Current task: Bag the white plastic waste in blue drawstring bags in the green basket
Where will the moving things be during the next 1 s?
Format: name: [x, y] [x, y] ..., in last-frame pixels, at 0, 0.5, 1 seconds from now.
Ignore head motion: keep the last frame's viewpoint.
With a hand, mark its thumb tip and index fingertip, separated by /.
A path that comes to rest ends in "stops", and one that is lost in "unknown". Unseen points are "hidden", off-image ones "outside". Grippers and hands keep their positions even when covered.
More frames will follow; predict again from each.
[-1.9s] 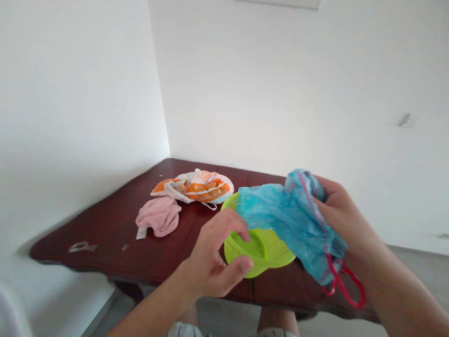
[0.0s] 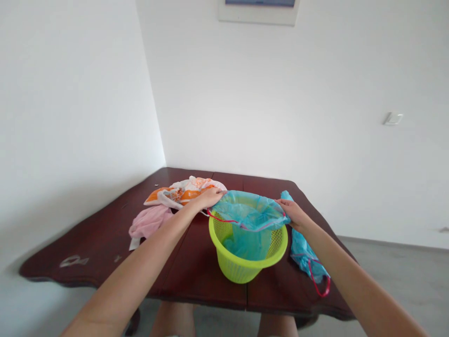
right hand: [269, 204]/[275, 208] [285, 217]/[281, 211] [291, 246]/[288, 248]

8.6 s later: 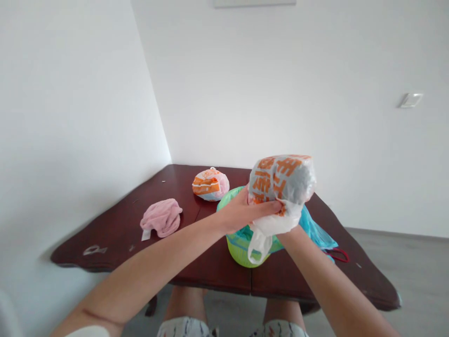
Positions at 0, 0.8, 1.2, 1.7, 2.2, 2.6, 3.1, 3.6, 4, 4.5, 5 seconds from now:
blue drawstring bag: [233, 201] [233, 201] [233, 201] [233, 201] [233, 201] [233, 201] [233, 201] [233, 201] [265, 218] [263, 217] [264, 215]
white plastic bag with orange print: [281, 192] [258, 199] [269, 201] [248, 224] [248, 230] [256, 210] [261, 225] stops
left hand: [284, 201]/[283, 194] [267, 201]/[269, 202] [286, 235]/[267, 189] unknown

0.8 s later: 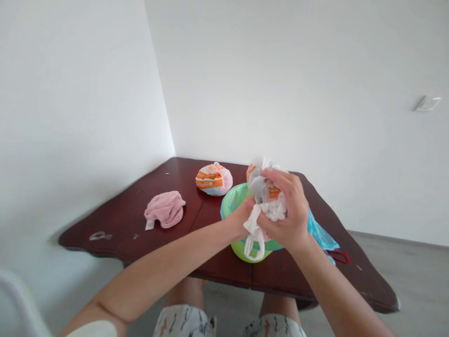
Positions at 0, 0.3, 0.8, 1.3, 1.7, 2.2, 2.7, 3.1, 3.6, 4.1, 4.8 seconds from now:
blue drawstring bag: [235, 200] [235, 200] [235, 200] [235, 200] [235, 200] [235, 200] [235, 200] [272, 217] [271, 215] [272, 213] [276, 212]
white plastic bag with orange print: [267, 197] [279, 199] [258, 221] [258, 227] [263, 208] [267, 223] stops
left hand: [276, 199]/[276, 200] [297, 234]/[276, 187] unknown
right hand: [253, 203]/[257, 177] [288, 170]/[287, 186] [236, 234]/[249, 189] [246, 215]/[236, 210] [273, 176]/[265, 190] [269, 199]/[267, 192] [302, 232]/[297, 241] [301, 234]/[297, 245] [299, 231]/[304, 245] [301, 233]/[300, 249] [303, 231]/[310, 267]

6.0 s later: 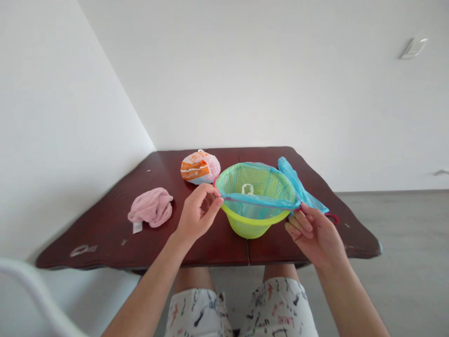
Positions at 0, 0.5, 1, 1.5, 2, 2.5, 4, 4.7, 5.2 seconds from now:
white plastic bag with orange print: [251, 200] [251, 200] [251, 200] [251, 200] [251, 200] [251, 200] hidden hidden [241, 204]
left hand: [222, 199]/[219, 199] [209, 185]/[209, 186] [209, 167]/[215, 178] [222, 171]/[221, 172] [219, 169]/[217, 173] [202, 157]/[199, 161] [193, 166]/[193, 172] [194, 169]/[190, 179] [193, 173]/[194, 182]
right hand: [299, 206]/[310, 222] [300, 193]/[305, 204] [285, 174]/[286, 184] [284, 174]/[286, 176] [288, 175]/[288, 176] [298, 193]/[304, 179] [309, 191]/[309, 178] [327, 186]/[335, 174] [330, 187]/[331, 165]

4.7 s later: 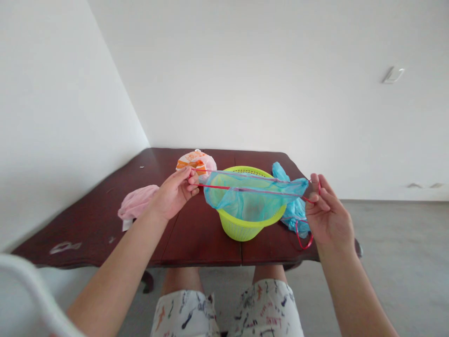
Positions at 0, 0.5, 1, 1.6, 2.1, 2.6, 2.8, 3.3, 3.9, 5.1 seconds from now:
blue drawstring bag: [251, 196] [251, 197] [246, 197] [250, 201] [247, 204] [248, 207] [251, 209] [244, 208] [244, 209] [248, 216]
left hand: [195, 167]/[190, 177] [195, 171]/[194, 180] [198, 172]/[197, 180] [202, 179]/[197, 183] [261, 216]/[252, 148] [263, 205]/[251, 199] [258, 187]/[247, 203] [246, 169]/[245, 185] [247, 169]/[248, 180] [246, 197]/[268, 191]
right hand: [318, 190]/[325, 180] [321, 191]/[323, 172] [365, 216]/[302, 174] [324, 221]/[303, 188] [264, 184]/[263, 208] [243, 182]/[241, 177] [254, 175]/[234, 174] [251, 177]/[252, 185] [257, 180]/[258, 187] [238, 186]/[235, 190]

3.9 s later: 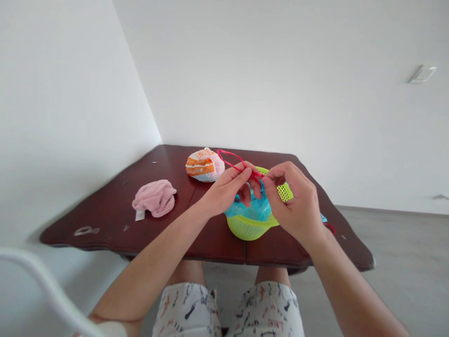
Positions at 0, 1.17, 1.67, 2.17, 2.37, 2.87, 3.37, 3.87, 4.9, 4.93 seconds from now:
blue drawstring bag: [253, 206] [257, 212] [259, 194] [257, 195] [255, 198] [249, 199] [252, 198] [273, 110] [255, 162] [255, 162]
left hand: [257, 167]/[257, 178] [256, 194]/[277, 190] [228, 179]/[232, 199] [237, 191]/[239, 184] [248, 203]/[247, 180] [236, 190]/[247, 182] [231, 203]/[235, 186] [214, 193]/[216, 191] [219, 201]/[221, 200] [219, 201]/[221, 200]
right hand: [267, 179]/[268, 186] [248, 183]/[244, 188] [293, 156]/[291, 166] [287, 162]/[283, 173] [278, 166]/[272, 180] [247, 196]/[254, 176] [247, 186]/[253, 189] [258, 109]/[270, 74] [295, 210]/[294, 194] [297, 212]/[297, 197]

